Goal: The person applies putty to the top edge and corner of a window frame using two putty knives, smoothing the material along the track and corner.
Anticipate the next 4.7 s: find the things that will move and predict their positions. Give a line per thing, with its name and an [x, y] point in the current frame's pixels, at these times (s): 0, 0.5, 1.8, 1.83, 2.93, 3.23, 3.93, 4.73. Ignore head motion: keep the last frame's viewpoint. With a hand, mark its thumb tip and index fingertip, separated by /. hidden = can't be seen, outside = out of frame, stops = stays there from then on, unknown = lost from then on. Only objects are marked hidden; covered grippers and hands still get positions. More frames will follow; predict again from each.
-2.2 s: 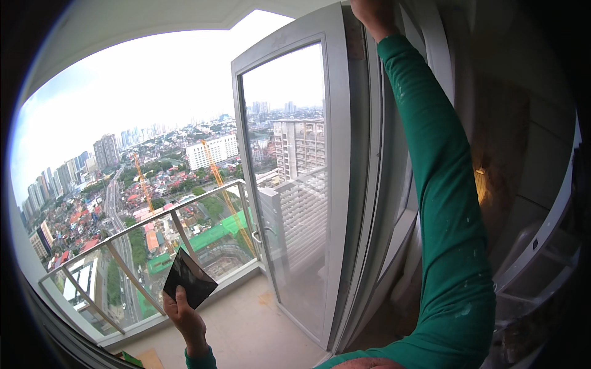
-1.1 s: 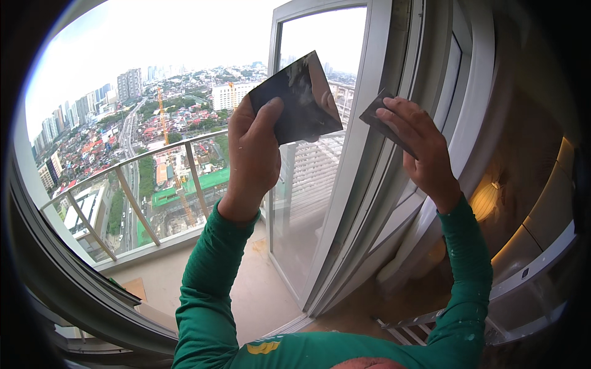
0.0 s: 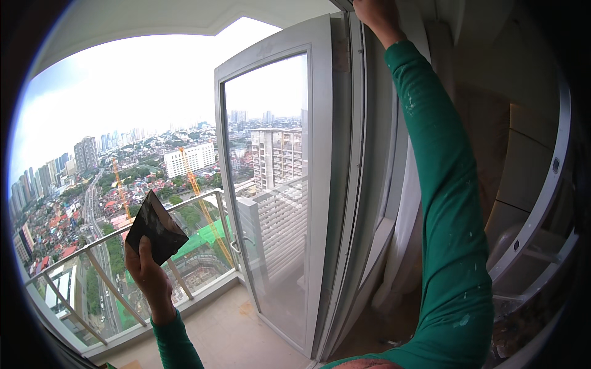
dark rectangular metal putty blade: [156, 229] [158, 237] [297, 164] [297, 166] [149, 253] [150, 259] [149, 265] [150, 267]
putty-stained rectangular metal putty blade: [342, 46] [339, 6] [370, 176] [370, 176] [364, 7] [361, 8] [364, 7] hidden
left hand: [142, 238]/[141, 224] [146, 247]/[143, 233] [279, 160]/[285, 153] [279, 160]/[286, 153] [136, 258]/[137, 246] [137, 264]/[138, 252] [136, 269]/[137, 259] [137, 273]/[136, 263]
right hand: outside outside [386, 186]/[369, 172] [386, 186]/[369, 173] outside outside outside outside

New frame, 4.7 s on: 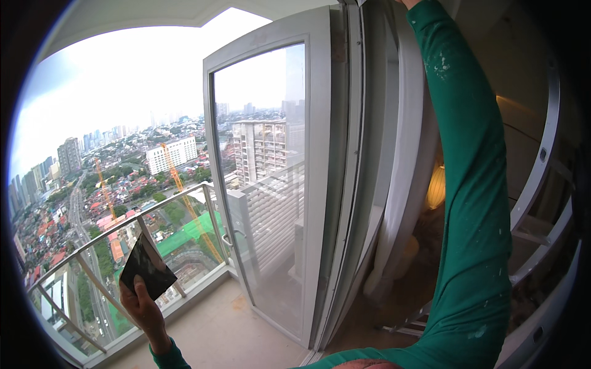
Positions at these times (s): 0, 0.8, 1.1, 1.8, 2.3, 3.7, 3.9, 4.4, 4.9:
dark rectangular metal putty blade: [148, 269] [148, 271] [141, 280] [138, 280] [142, 282] [283, 304] [307, 308] [299, 316] [319, 301]
putty-stained rectangular metal putty blade: hidden hidden hidden hidden hidden [308, 299] [329, 306] [367, 289] [360, 296]
left hand: [135, 277]/[133, 266] [134, 280]/[132, 269] [129, 289]/[126, 276] [125, 292]/[123, 279] [129, 296]/[125, 282] [272, 311]/[270, 298] [304, 327]/[304, 313] [302, 329]/[301, 312] [323, 316]/[321, 301]
right hand: outside outside outside outside outside [320, 305]/[310, 295] [335, 308]/[323, 301] [369, 300]/[361, 284] [364, 298]/[352, 291]

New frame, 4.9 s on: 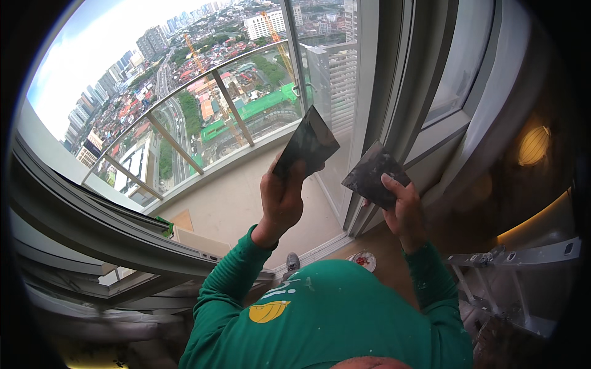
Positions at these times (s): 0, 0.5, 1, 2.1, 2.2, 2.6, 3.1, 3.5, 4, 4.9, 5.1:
dark rectangular metal putty blade: [307, 145] [299, 155] [281, 133] [71, 178] [74, 175] [78, 179] [58, 219] [95, 167] [246, 8] [295, 11] outside
putty-stained rectangular metal putty blade: [376, 176] [379, 161] [333, 133] hidden hidden hidden hidden hidden outside [347, 11] [375, 9]
left hand: [304, 166]/[309, 146] [298, 168]/[303, 152] [270, 129]/[281, 126] [72, 193]/[72, 190] [73, 190]/[71, 182] [78, 204]/[76, 201] [60, 239]/[57, 228] [91, 187]/[84, 179] [217, 15]/[228, 2] [274, 11]/[292, 2] outside
right hand: [379, 181]/[371, 166] [381, 172]/[378, 151] [344, 144]/[322, 128] unknown

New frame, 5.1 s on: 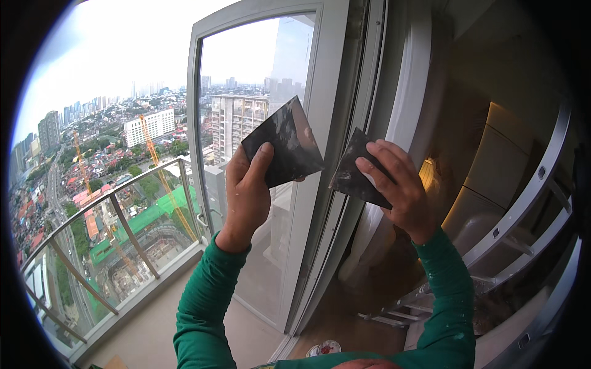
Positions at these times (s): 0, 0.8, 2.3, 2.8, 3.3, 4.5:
dark rectangular metal putty blade: [284, 144] [312, 119] [359, 113] [359, 111] [361, 114] [362, 116]
putty-stained rectangular metal putty blade: [363, 170] [476, 95] [428, 104] outside hidden hidden
left hand: [269, 145]/[281, 135] [293, 126]/[298, 113] [344, 130]/[349, 105] [352, 118]/[357, 109] stops
right hand: [369, 184]/[358, 161] [474, 109]/[462, 97] [450, 107]/[422, 99] outside outside unknown

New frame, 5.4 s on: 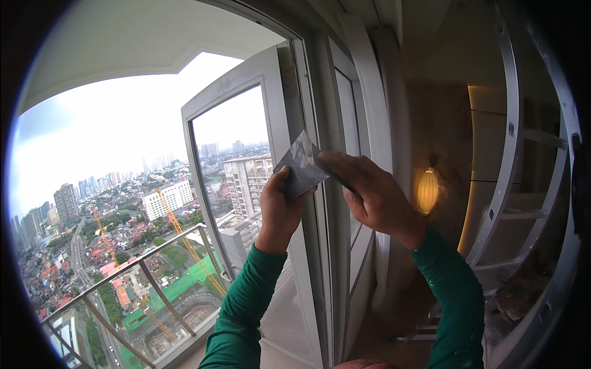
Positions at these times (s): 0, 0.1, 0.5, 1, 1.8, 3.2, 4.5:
dark rectangular metal putty blade: [300, 167] [302, 174] [310, 202] [300, 207] [287, 185] [121, 314] [127, 315]
putty-stained rectangular metal putty blade: [334, 173] [332, 187] [368, 206] [370, 210] [338, 211] [296, 32] [287, 28]
left hand: [283, 169]/[294, 164] [290, 176]/[300, 171] [300, 218]/[300, 202] [289, 219]/[291, 202] [280, 207]/[269, 182] [124, 335]/[113, 322] [127, 331]/[122, 325]
right hand: [346, 184]/[326, 149] [349, 203]/[327, 177] [375, 208]/[365, 205] [367, 229]/[363, 200] [343, 208]/[332, 198] [294, 12]/[295, 18] [280, 4]/[283, 6]

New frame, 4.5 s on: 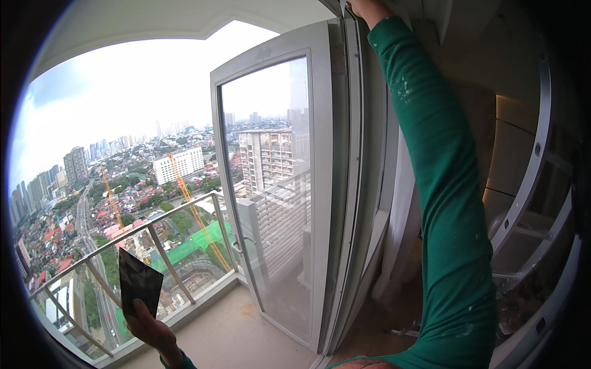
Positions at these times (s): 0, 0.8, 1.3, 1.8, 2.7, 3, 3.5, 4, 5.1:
dark rectangular metal putty blade: [139, 284] [146, 265] [145, 237] [125, 316] [159, 354] [164, 351] [165, 362] [167, 352] [158, 357]
putty-stained rectangular metal putty blade: [344, 6] [300, 80] [226, 251] [350, 18] outside [335, 1] [315, 3] [365, 16] [354, 12]
left hand: [138, 302]/[132, 295] [139, 280]/[134, 271] [128, 261]/[134, 244] [115, 337]/[104, 313] [150, 365]/[142, 354] [155, 363]/[146, 352] outside/[148, 361] [158, 364]/[151, 353] [149, 367]/[144, 357]
right hand: outside outside [248, 235]/[214, 227] [358, 34]/[358, 17] [338, 1]/outside [347, 12]/outside [330, 14]/outside [365, 1]/[366, 9] outside

